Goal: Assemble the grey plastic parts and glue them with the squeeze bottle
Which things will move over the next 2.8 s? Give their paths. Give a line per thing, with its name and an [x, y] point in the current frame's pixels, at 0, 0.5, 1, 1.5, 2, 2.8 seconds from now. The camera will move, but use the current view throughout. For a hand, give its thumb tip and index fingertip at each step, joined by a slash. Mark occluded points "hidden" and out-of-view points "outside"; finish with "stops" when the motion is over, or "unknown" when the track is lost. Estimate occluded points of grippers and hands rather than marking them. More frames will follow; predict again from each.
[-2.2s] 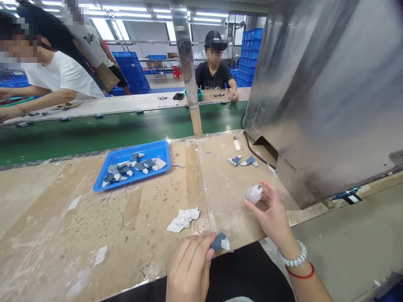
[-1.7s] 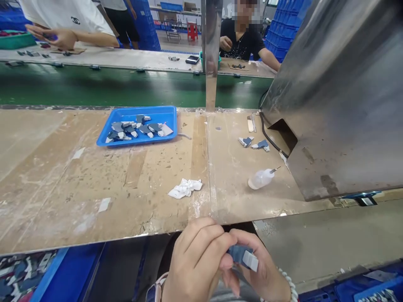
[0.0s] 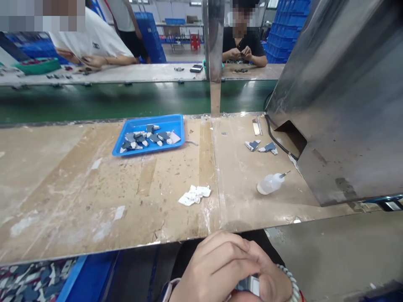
grey and white plastic part: [249, 286] [235, 202] [237, 204] [238, 207] stops
left hand: outside/[263, 272] [249, 206]/[251, 198] [252, 211]/[254, 202] [255, 218]/[255, 206] [253, 215]/[255, 204] [255, 219]/[257, 207]

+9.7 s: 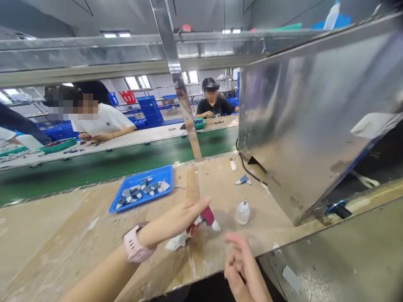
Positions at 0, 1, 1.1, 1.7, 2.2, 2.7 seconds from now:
grey, white and magenta plastic part: [208, 217] outside [210, 295] [216, 286] [217, 273] [221, 271]
left hand: [213, 199]/[207, 231] [204, 282]/[215, 283] [194, 272]/[207, 275] [188, 274]/[201, 282] outside/[209, 270] [216, 300]/[213, 268]
right hand: [229, 267]/[222, 244] [205, 264]/outside [205, 269]/[208, 301] [209, 263]/[213, 272] [216, 255]/[214, 263] [218, 258]/[220, 258]

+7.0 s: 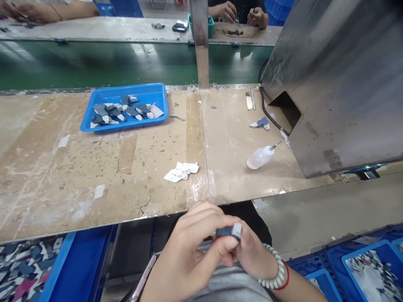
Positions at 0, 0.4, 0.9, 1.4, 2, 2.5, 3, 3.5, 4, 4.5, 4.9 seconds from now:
translucent squeeze glue bottle: [260, 157] [260, 157] [258, 157] [266, 163] [260, 171] [265, 175] [281, 171] [268, 192] [262, 193] [275, 192] [278, 188]
grey, white and magenta plastic part: [229, 232] [215, 185] [213, 184] [214, 187] [215, 190] [216, 193] [216, 196] stops
left hand: [239, 245]/[245, 231] [217, 188]/[218, 185] [210, 189]/[214, 184] [209, 195]/[213, 190] [208, 198]/[216, 195] [207, 204]/[217, 200] [206, 205]/[218, 204] [208, 203]/[219, 204] [209, 203]/[219, 204] [209, 204]/[218, 205] [211, 208]/[220, 208]

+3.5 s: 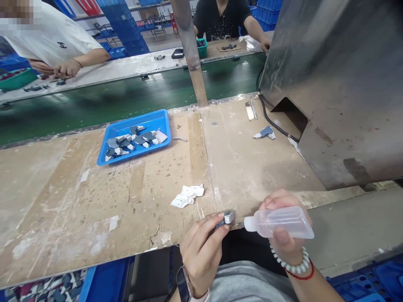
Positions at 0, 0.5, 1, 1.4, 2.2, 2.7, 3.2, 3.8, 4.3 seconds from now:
translucent squeeze glue bottle: [280, 223] [274, 224] [289, 222] [293, 215] [282, 209] [275, 209] [271, 210] [281, 208] [294, 193]
left hand: [218, 228]/[229, 230] [220, 228]/[229, 231] [219, 229]/[229, 231] [222, 235]/[231, 235] [225, 225]/[229, 232] [220, 222]/[224, 235] [219, 221]/[224, 234] [219, 221]/[223, 232] [222, 228]/[228, 220]
right hand: [275, 228]/[270, 213] [266, 234]/[263, 215] [293, 221]/[278, 210] [293, 211]/[281, 204] [270, 203]/[269, 199] [256, 206]/[263, 201] [253, 214]/[259, 203] [266, 205]/[274, 192] [305, 182]/[293, 178]

